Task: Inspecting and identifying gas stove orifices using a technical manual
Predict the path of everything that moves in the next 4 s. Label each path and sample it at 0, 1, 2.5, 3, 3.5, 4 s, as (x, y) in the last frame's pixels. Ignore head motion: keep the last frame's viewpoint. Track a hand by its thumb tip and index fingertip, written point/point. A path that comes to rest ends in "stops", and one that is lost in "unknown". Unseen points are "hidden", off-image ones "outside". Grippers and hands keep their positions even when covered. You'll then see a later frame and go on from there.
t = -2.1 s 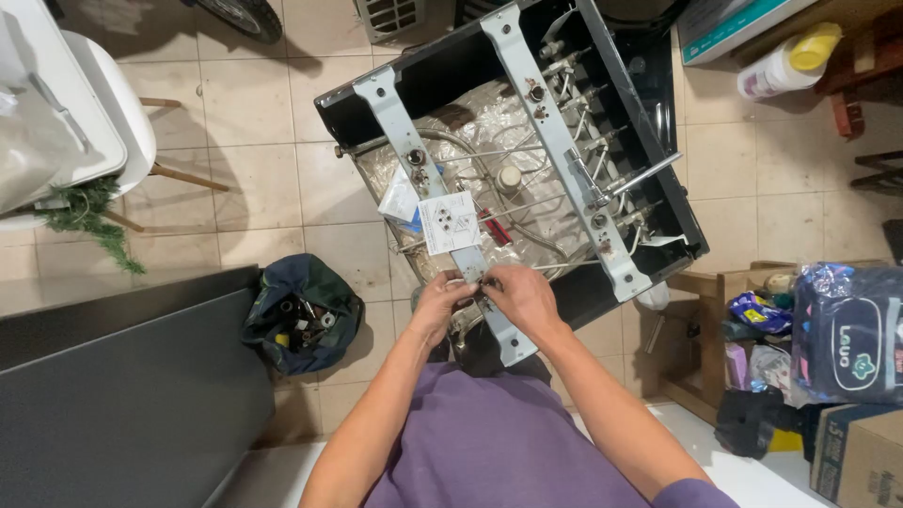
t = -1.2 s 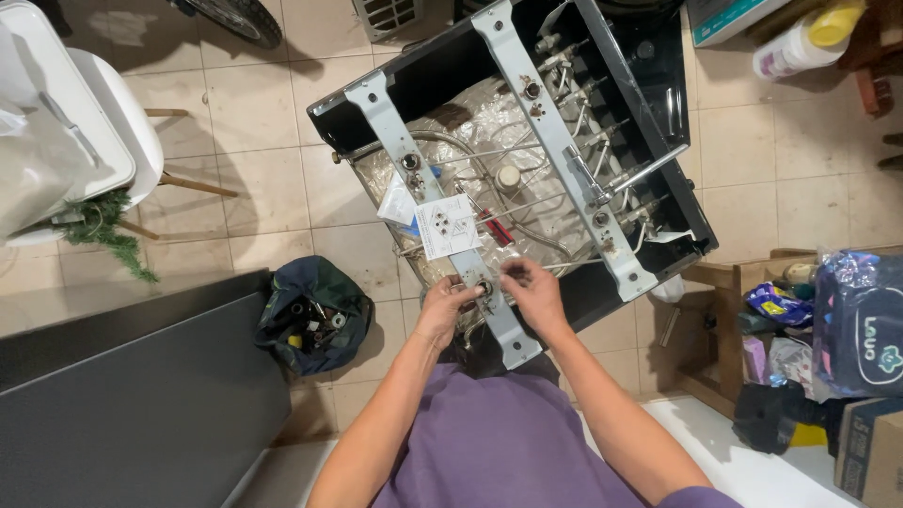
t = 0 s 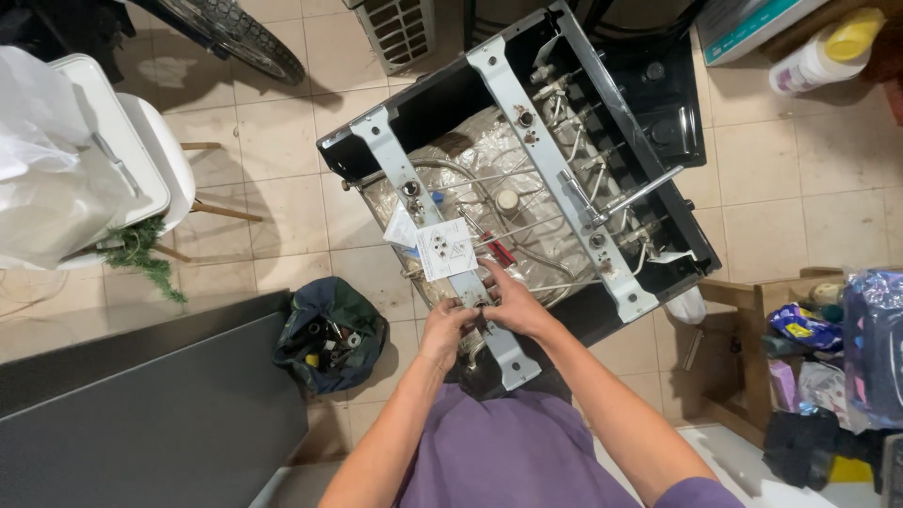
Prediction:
left hand: (483, 309)/(468, 300) (476, 302)/(465, 297) (471, 305)/(462, 296) (465, 304)/(457, 295) (456, 298)/(460, 298) (459, 298)/(461, 297)

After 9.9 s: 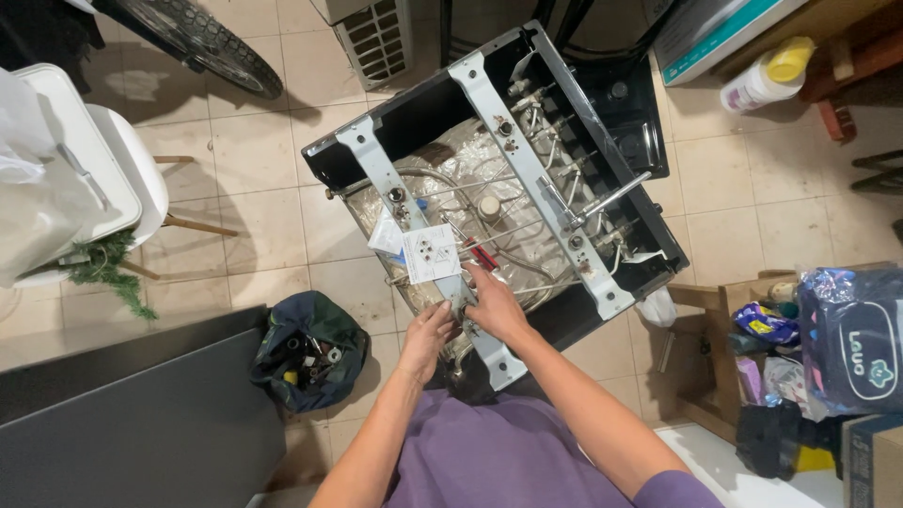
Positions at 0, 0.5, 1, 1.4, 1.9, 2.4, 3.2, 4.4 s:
right hand: (469, 308)/(463, 267) (466, 308)/(463, 266) (468, 310)/(465, 263) (480, 285)/(484, 264) (484, 285)/(490, 267) (483, 283)/(488, 267) (487, 278)/(489, 268) (488, 274)/(485, 270)

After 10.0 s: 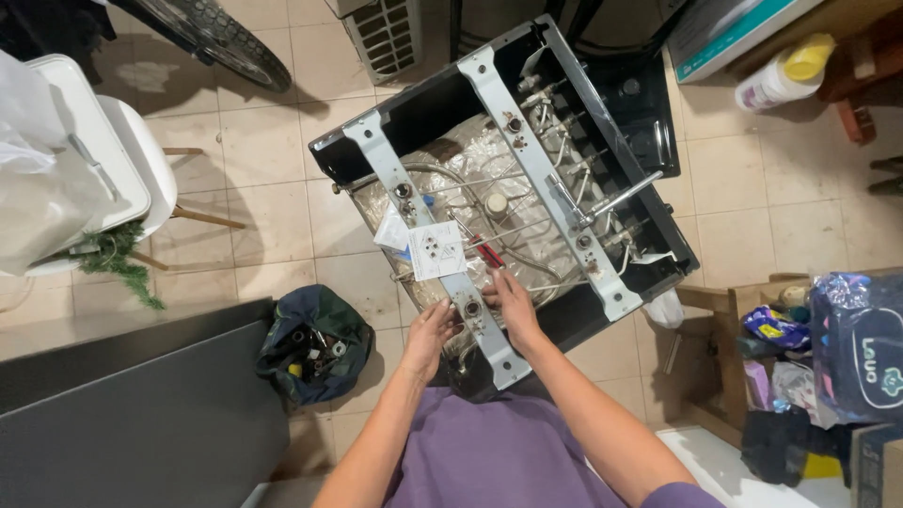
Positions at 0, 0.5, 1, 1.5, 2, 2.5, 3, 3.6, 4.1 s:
chrome ratchet wrench with socket: (619, 199) (619, 199) (615, 214) (521, 335) (498, 370) (492, 393) (513, 318) (507, 310) (499, 297)
left hand: (446, 300)/(452, 302) (419, 306)/(423, 304) (406, 316)/(413, 308) (500, 331)/(498, 310) (453, 364)/(469, 347) (446, 384)/(452, 387) (482, 316)/(491, 300) (474, 319)/(480, 305) (474, 323)/(478, 309)
right hand: (497, 273)/(487, 270) (555, 251)/(557, 235) (607, 222)/(595, 213) (517, 340)/(507, 328) (489, 372)/(489, 363) (483, 391)/(482, 383) (501, 325)/(500, 316) (498, 317)/(496, 312) (499, 301)/(499, 304)

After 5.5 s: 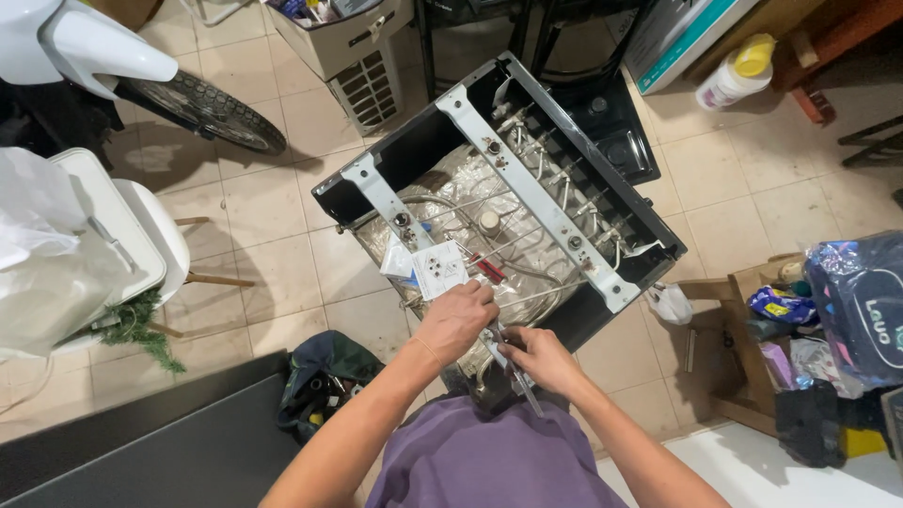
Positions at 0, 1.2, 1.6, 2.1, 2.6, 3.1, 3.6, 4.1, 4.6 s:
chrome ratchet wrench with socket: (514, 371) (517, 369) (512, 347) (517, 321) (514, 353) (505, 369) (516, 332) (524, 319) (520, 331)
right hand: (499, 349)/(495, 341) (501, 351)/(496, 347) (494, 364)/(496, 344) (511, 331)/(511, 322) (501, 374)/(502, 353) (492, 368)/(489, 365) (506, 345)/(508, 340) (512, 332)/(512, 318) (512, 337)/(508, 327)

